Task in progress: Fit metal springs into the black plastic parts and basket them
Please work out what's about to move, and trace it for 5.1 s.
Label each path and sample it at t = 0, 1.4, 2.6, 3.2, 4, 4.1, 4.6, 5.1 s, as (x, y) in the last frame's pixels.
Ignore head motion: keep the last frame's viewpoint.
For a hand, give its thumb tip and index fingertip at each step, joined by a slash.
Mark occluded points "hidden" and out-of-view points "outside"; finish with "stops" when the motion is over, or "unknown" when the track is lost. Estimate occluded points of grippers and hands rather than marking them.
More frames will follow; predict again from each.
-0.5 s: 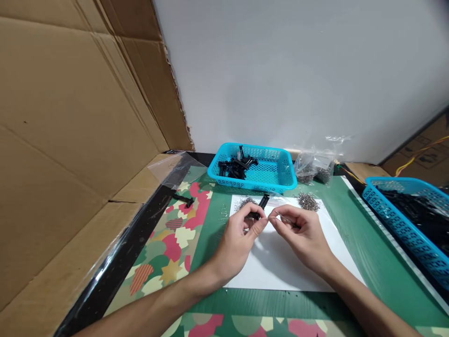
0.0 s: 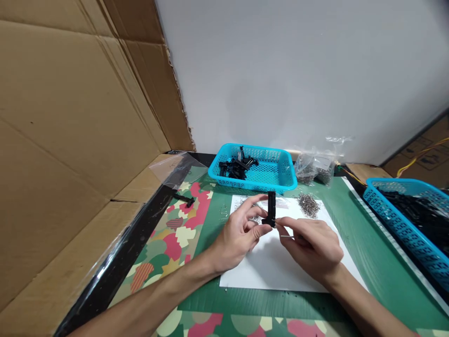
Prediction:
black plastic part: (271, 210) (273, 217) (276, 227) (275, 232) (273, 232) (274, 230) (266, 211) (296, 190)
left hand: (273, 225)/(268, 200) (268, 215)/(280, 222) (268, 233)/(268, 225) (268, 237)/(271, 230) (267, 235)/(271, 232) (267, 233)/(270, 228) (264, 217)/(262, 208) (257, 208)/(255, 198)
right hand: (284, 227)/(276, 227) (280, 223)/(275, 219) (285, 220)/(280, 223) (277, 218)/(281, 225) (276, 221)/(277, 229) (282, 215)/(283, 223) (279, 214)/(279, 215) (308, 194)/(310, 197)

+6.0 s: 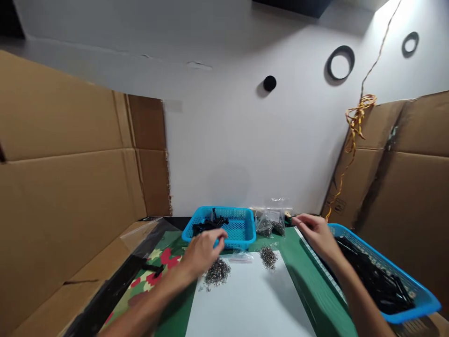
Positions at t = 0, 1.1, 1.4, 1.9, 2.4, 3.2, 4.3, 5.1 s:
black plastic part: hidden hidden (215, 226) (232, 266) (227, 286) (230, 282) (225, 283) (232, 287)
thin metal pin tool: hidden hidden hidden hidden hidden hidden (256, 314) (255, 324)
left hand: (221, 240)/(227, 243) (226, 216)/(224, 214) (219, 223)/(219, 223) (226, 264)/(229, 265) (228, 265)/(232, 280) (235, 276)/(237, 288) (235, 289)/(238, 280) (228, 284)/(221, 318)

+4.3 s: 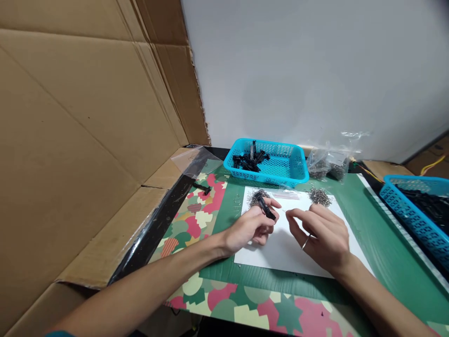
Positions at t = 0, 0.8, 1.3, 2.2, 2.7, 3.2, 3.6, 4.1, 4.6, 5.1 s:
black plastic part: (266, 208) (274, 212) (273, 212) (276, 214) (274, 209) (276, 214) (277, 216) (277, 215) (280, 222) (281, 218)
thin metal pin tool: (306, 242) (306, 252) (302, 254) (304, 253) (310, 247) (305, 257) (309, 256) (307, 261) (311, 249) hidden
left hand: (280, 217)/(280, 207) (272, 210)/(262, 233) (273, 211)/(258, 232) (275, 212)/(259, 234) (273, 203)/(261, 229) (274, 210)/(263, 236) (275, 213)/(261, 237) (276, 211)/(265, 237) (279, 212)/(269, 246) (283, 224)/(282, 214)
right hand: (293, 215)/(287, 220) (286, 223)/(283, 226) (284, 226)/(278, 228) (285, 228)/(278, 230) (284, 228)/(280, 225) (286, 229)/(277, 232) (284, 234)/(276, 235) (286, 236)/(276, 231) (292, 226)/(281, 231) (292, 219)/(286, 222)

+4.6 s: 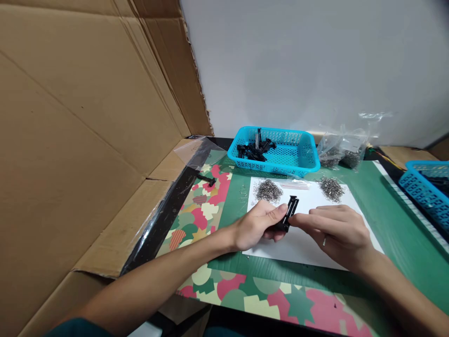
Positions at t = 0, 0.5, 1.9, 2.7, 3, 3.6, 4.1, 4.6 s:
black plastic part: (289, 213) (290, 209) (296, 226) (292, 219) (292, 201) (290, 202) (290, 203) (284, 191)
thin metal pin tool: (324, 242) hidden hidden (316, 206) hidden hidden hidden (312, 190)
left hand: (289, 202)/(278, 237) (292, 215)/(290, 205) (296, 229)/(299, 224) (290, 223)/(290, 219) (286, 208)/(280, 204) (286, 209)/(279, 204) (287, 208)/(286, 207) (285, 200)/(287, 201)
right hand: (303, 217)/(290, 222) (302, 210)/(295, 213) (292, 194)/(299, 222) (303, 194)/(300, 222) (370, 155)/(362, 184) (343, 183)/(345, 187) (346, 169)/(348, 176) (304, 195)/(308, 201)

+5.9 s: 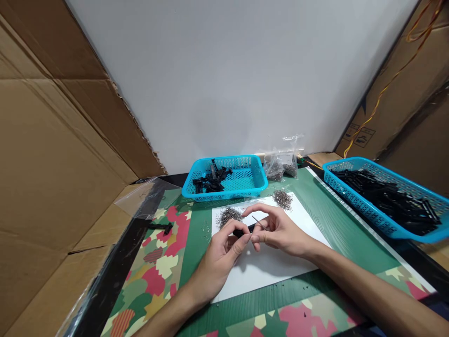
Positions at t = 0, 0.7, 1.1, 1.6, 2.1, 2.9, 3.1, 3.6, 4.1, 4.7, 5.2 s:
black plastic part: (246, 229) (243, 238) (240, 226) (242, 227) (252, 232) (254, 236) (254, 237) (255, 237) (255, 237) (258, 239) (260, 241)
thin metal pin tool: (257, 222) (257, 223) (258, 227) (257, 227) (267, 214) (266, 222) (265, 223) (264, 225) (265, 227) hidden hidden
left hand: (251, 235)/(250, 241) (255, 240)/(253, 249) (243, 225)/(239, 234) (247, 230)/(243, 237) (254, 241)/(253, 229) (255, 246)/(255, 235) (255, 246)/(255, 234) (256, 249)/(257, 236) (255, 249)/(256, 236) (256, 251)/(261, 238) (261, 251)/(265, 238)
right hand: (249, 240)/(243, 218) (249, 244)/(242, 221) (245, 237)/(247, 240) (244, 233)/(248, 237) (264, 219)/(264, 226) (263, 226)/(262, 233) (264, 227)/(262, 233) (264, 228)/(264, 235) (263, 228)/(263, 236) (267, 204)/(265, 221) (263, 209)/(271, 229)

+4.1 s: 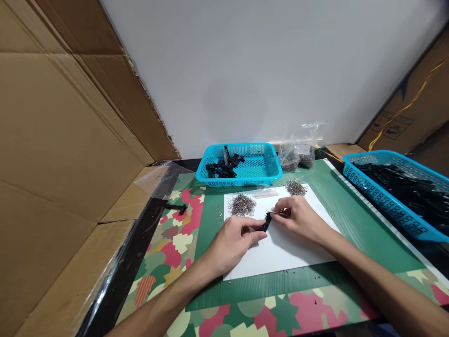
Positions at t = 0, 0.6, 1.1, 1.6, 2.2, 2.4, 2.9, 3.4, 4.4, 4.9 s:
black plastic part: (265, 223) (269, 225) (271, 227) (271, 227) (271, 227) (271, 225) (263, 211) (278, 197) hidden hidden
left hand: (266, 234)/(266, 222) (267, 236)/(271, 223) (272, 236)/(275, 224) (272, 237)/(274, 225) (272, 238)/(274, 226) (271, 237)/(272, 225) (262, 225)/(263, 206) (255, 221)/(255, 194) (260, 231)/(254, 247) (261, 243)/(255, 256)
right hand: (274, 215)/(273, 222) (281, 191)/(277, 208) (276, 195)/(282, 216) (277, 196)/(283, 216) (276, 200)/(280, 219) (278, 196)/(280, 216) (291, 184)/(278, 191) (291, 191)/(288, 189) (281, 147)/(282, 152) (235, 170)/(230, 166)

